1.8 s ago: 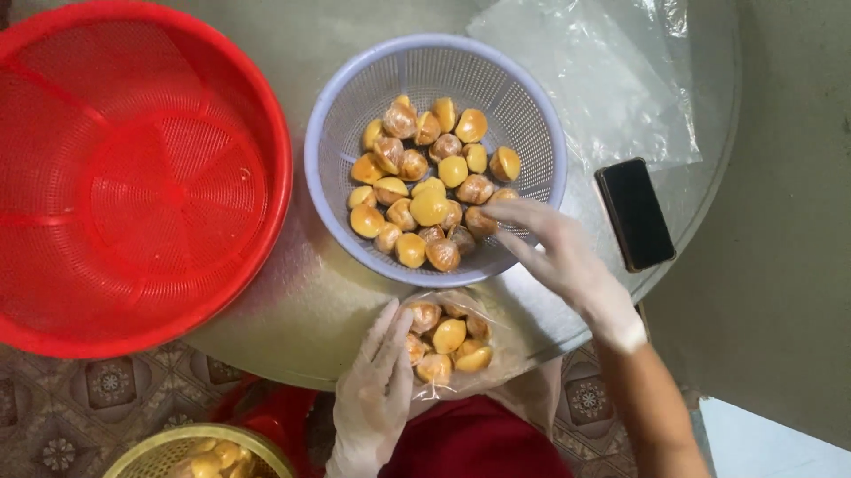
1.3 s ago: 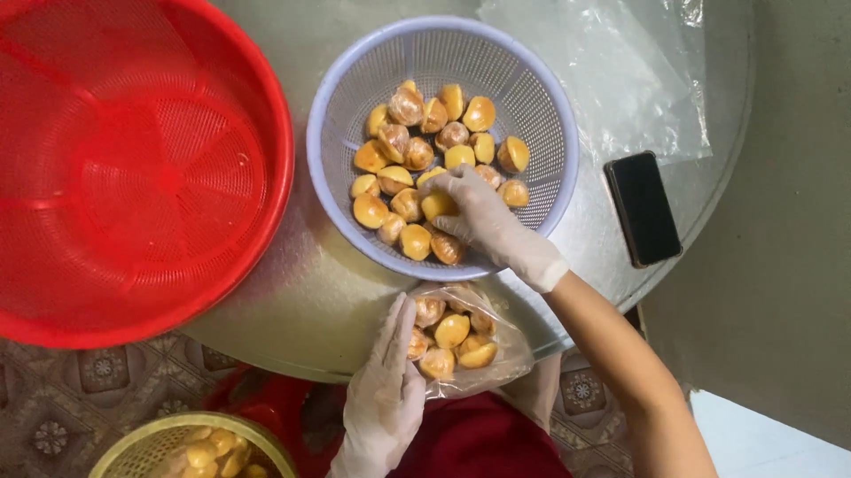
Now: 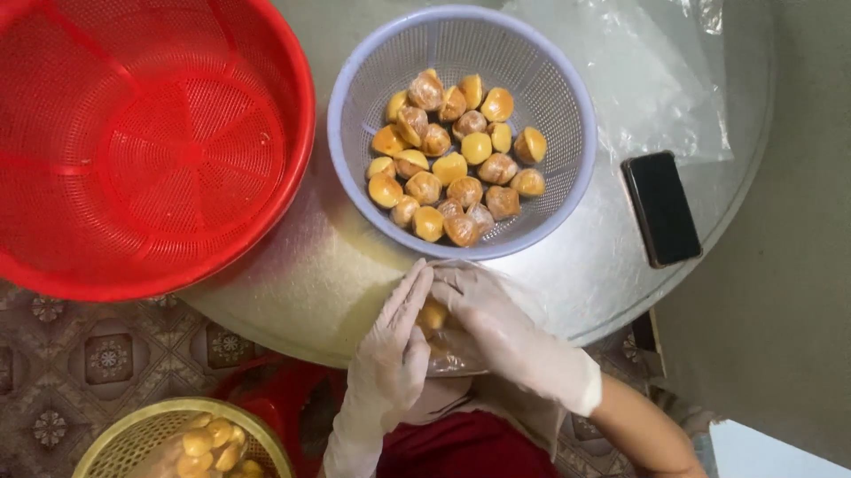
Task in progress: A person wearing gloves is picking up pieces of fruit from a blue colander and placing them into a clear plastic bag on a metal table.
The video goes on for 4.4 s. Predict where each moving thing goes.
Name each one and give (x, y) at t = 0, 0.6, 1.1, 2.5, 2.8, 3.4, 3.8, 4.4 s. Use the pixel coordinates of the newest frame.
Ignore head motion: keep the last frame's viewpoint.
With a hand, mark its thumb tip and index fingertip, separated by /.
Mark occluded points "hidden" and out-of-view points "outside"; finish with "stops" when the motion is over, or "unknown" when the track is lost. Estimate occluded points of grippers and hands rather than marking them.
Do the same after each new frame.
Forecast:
yellow wrapped fruit piece: (432, 315) (460, 321) stops
yellow wrapped fruit piece: (449, 167) (449, 167) (448, 173) hidden hidden (453, 279) stops
clear plastic bag of fruit: (455, 325) (469, 339) (476, 332) (461, 327) (463, 326) (462, 323) (463, 323) (474, 316)
left hand: (411, 341)/(429, 273) (430, 320)/(429, 278) (435, 318)/(427, 278) (417, 316)/(430, 280) (413, 313)/(438, 291) (418, 311)/(435, 283) (403, 349)/(455, 293) (418, 332)/(457, 285)
right hand: (424, 332)/(418, 300) (454, 325)/(433, 282) (465, 176)/(447, 154) (477, 286)/(436, 272) (467, 295)/(436, 270) (466, 311)/(442, 270) (460, 292)/(456, 269) (507, 218)/(497, 198)

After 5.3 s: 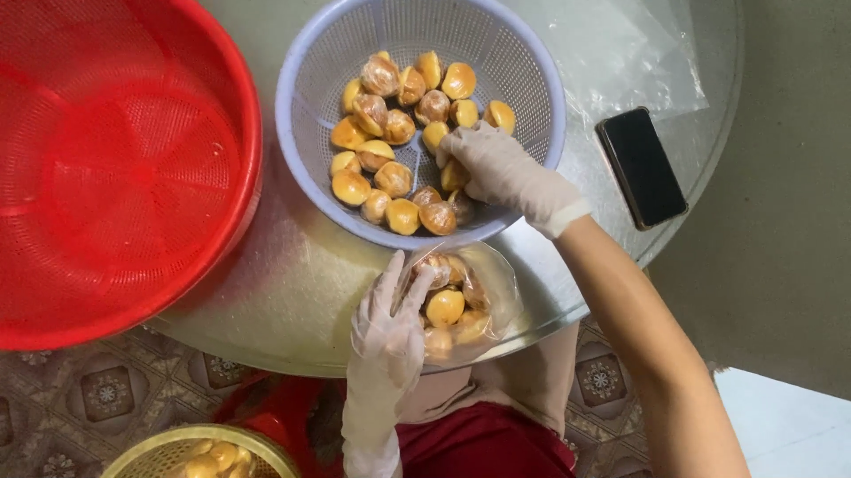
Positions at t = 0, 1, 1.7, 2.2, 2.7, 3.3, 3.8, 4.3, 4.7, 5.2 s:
brownish wrapped fruit piece: (455, 174) (460, 277) hidden hidden hidden hidden (462, 285) stops
orange-brown wrapped fruit piece: (499, 117) (499, 117) (499, 117) (499, 117) (483, 116) (472, 286) (452, 306) (464, 330) (471, 322) (473, 332)
left hand: (406, 313)/(428, 271) (430, 285)/(422, 277) (461, 291)/(469, 269) (466, 288)/(469, 270) (458, 282)/(466, 264) (463, 340)/(446, 272) (461, 329)/(457, 280) (468, 346)/(470, 307) (478, 347)/(470, 306) (461, 351)/(465, 306)
right hand: (465, 179)/(445, 168) (468, 301)/(464, 258) (498, 271)/(498, 257) (516, 160)/(505, 148) (496, 139)/(481, 115) (460, 326)/(469, 257) (496, 341)/(480, 301) (530, 334)/(505, 342) (508, 342)/(497, 349) (512, 341)/(463, 333)

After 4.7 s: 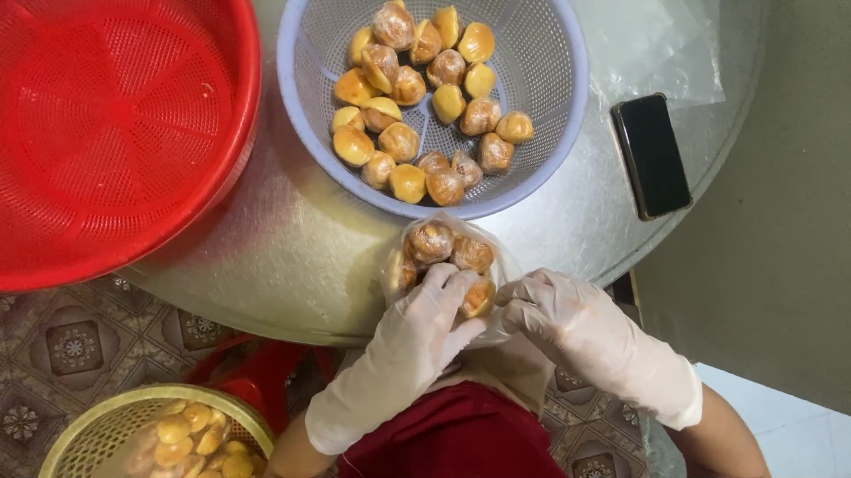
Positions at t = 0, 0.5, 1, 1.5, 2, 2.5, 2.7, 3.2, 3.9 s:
golden wrapped fruit piece: (515, 127) (515, 127) (515, 127) (527, 129) (538, 130) (461, 303) (454, 314) (453, 328) (453, 336)
left hand: (481, 322)/(478, 279) (464, 324)/(472, 279) (434, 268)/(483, 241) (508, 142)/(529, 124) (530, 141)/(543, 128) (446, 320)/(473, 287) (432, 328)/(458, 301) (429, 328)/(438, 333) (415, 357)/(456, 357)
right hand: (512, 319)/(501, 325) (515, 319)/(467, 307) (525, 324)/(465, 315) (506, 330)/(467, 319) (502, 333)/(468, 317) (511, 325)/(469, 320) (521, 322)/(488, 318) (510, 326)/(482, 319) (466, 339)/(433, 303)

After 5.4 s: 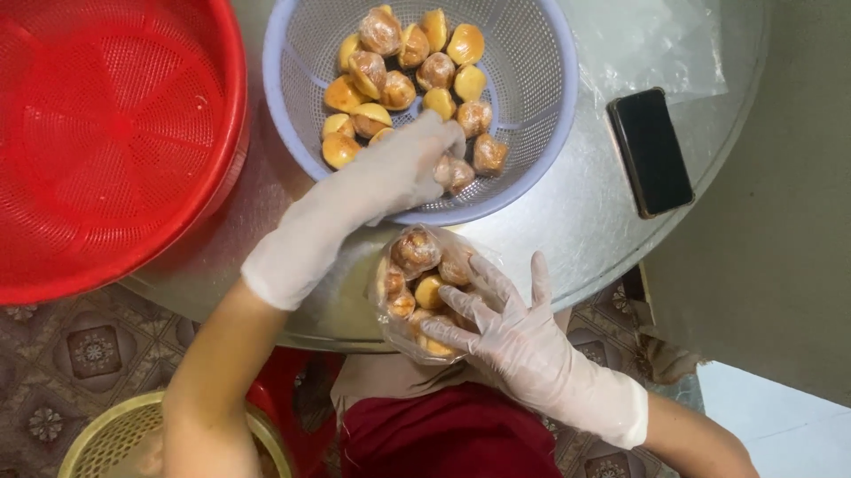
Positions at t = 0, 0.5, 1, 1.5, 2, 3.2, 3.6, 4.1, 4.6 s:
orange-brown wrapped fruit piece: (489, 154) (489, 154) (489, 154) (489, 154) (489, 154) (498, 184) (501, 205) (508, 215) (505, 232)
left hand: (432, 185)/(454, 170) (441, 326)/(456, 303) (417, 319)/(409, 326) (377, 317)/(403, 332) (410, 322)/(458, 296) (418, 316)/(462, 299) (420, 338)/(463, 308) (435, 346)/(464, 309) (437, 353)/(468, 316)
right hand: (462, 347)/(426, 326) (456, 339)/(430, 309) (470, 325)/(432, 313) (459, 349)/(430, 318) (525, 132)/(508, 109) (521, 186)/(478, 154) (495, 234)/(466, 173) (513, 245)/(486, 174) (528, 245)/(486, 186)

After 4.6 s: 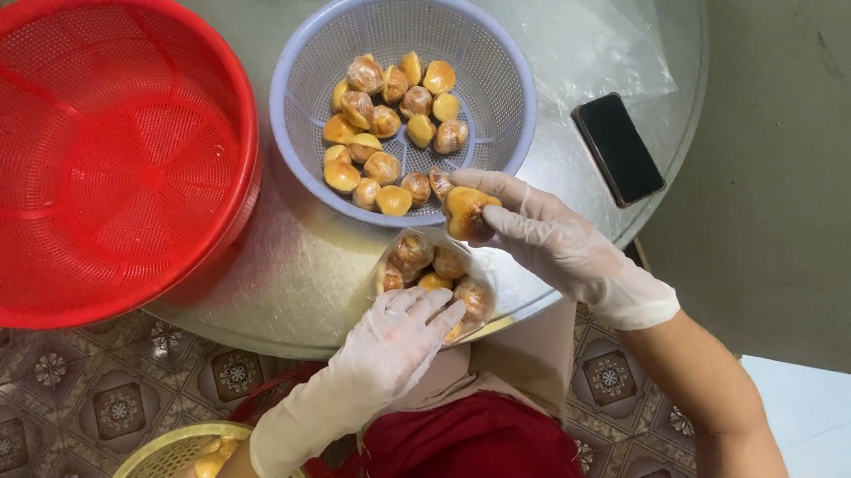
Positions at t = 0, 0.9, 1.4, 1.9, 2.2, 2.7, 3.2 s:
orange-brown wrapped fruit piece: (471, 214) (471, 228) (457, 255) (430, 288) (420, 281) (430, 291) (425, 283)
left hand: (436, 342)/(459, 304) (435, 338)/(458, 307) (403, 303)/(396, 284) (389, 298)/(399, 276) (407, 301)/(402, 271) (412, 313)/(416, 272) (438, 300)/(443, 279)
right hand: (486, 216)/(451, 180) (493, 221)/(449, 196) (464, 281)/(441, 242) (434, 315)/(416, 272) (422, 286)/(406, 257) (436, 283)/(441, 277) (455, 288)/(457, 280)

